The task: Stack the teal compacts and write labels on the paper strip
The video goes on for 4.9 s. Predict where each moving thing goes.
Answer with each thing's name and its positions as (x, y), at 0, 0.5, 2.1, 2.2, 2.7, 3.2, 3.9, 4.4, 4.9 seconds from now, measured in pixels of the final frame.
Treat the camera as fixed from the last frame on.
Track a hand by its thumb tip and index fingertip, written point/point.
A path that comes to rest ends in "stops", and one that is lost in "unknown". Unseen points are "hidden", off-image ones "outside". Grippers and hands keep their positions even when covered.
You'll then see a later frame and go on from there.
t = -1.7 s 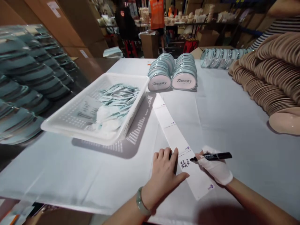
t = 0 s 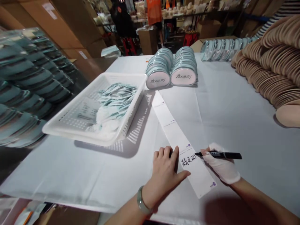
black marker pen: (220, 155) (220, 156) (214, 171) (213, 172) (213, 173) (217, 173) stops
left hand: (189, 173)/(178, 148) (189, 173)/(178, 148) (191, 179)/(177, 148) (191, 179)/(177, 148) (192, 182)/(177, 148) stops
right hand: (201, 150)/(205, 156) (200, 150)/(205, 157) (193, 165)/(195, 170) (194, 164)/(196, 170) (193, 167)/(197, 175) (195, 164)/(198, 172) unknown

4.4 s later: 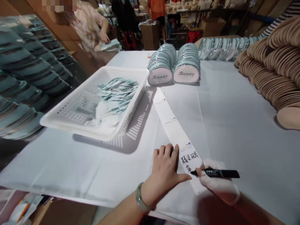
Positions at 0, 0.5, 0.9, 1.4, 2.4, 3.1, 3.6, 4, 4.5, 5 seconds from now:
black marker pen: (216, 173) (217, 172) (218, 171) (220, 172) (221, 170) (227, 165) (225, 167) (226, 168) (232, 181) (227, 179)

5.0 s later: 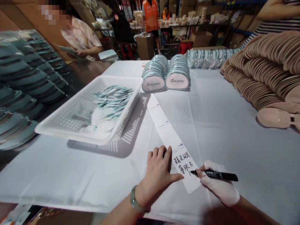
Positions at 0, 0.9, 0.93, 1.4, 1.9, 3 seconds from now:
black marker pen: (215, 175) (224, 176) (226, 177) (214, 192) hidden (228, 185)
right hand: (197, 169)/(199, 176) (202, 167)/(205, 176) (202, 168)/(206, 178) (191, 182)/(193, 188) unknown

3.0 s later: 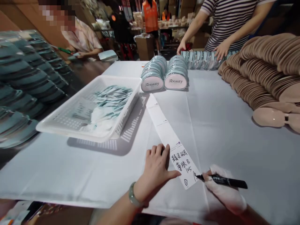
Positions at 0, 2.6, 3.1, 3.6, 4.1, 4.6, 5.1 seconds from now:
black marker pen: (223, 181) hidden hidden hidden hidden (195, 136) (186, 143)
white paper label strip: (168, 134) (168, 134) (168, 134) (168, 134) (172, 147) (175, 151) (175, 151)

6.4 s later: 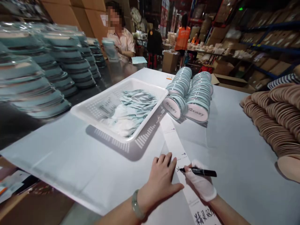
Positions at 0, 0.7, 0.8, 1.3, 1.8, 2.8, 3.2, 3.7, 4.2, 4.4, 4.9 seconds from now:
black marker pen: (199, 171) (199, 173) (201, 171) (199, 171) (199, 171) (202, 169) (202, 169) (203, 172) (204, 172) (204, 172) (205, 167)
right hand: (183, 165)/(186, 171) (184, 166)/(187, 171) (186, 164)/(188, 170) (186, 166)/(188, 169) (186, 165)/(190, 170) (188, 163)/(192, 170) (188, 164)/(191, 170) (189, 166)/(192, 170) unknown

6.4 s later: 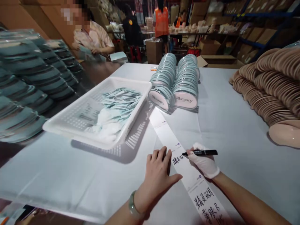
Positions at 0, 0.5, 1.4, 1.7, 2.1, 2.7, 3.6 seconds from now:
black marker pen: (201, 153) (202, 152) (208, 152) (201, 158) (200, 162) (197, 164) (199, 165)
right hand: (187, 149)/(192, 153) (188, 150)/(194, 154) (191, 147)/(198, 152) (187, 156)/(193, 158) (183, 159)/(191, 161) (181, 161)/(184, 165) (183, 163)/(186, 168)

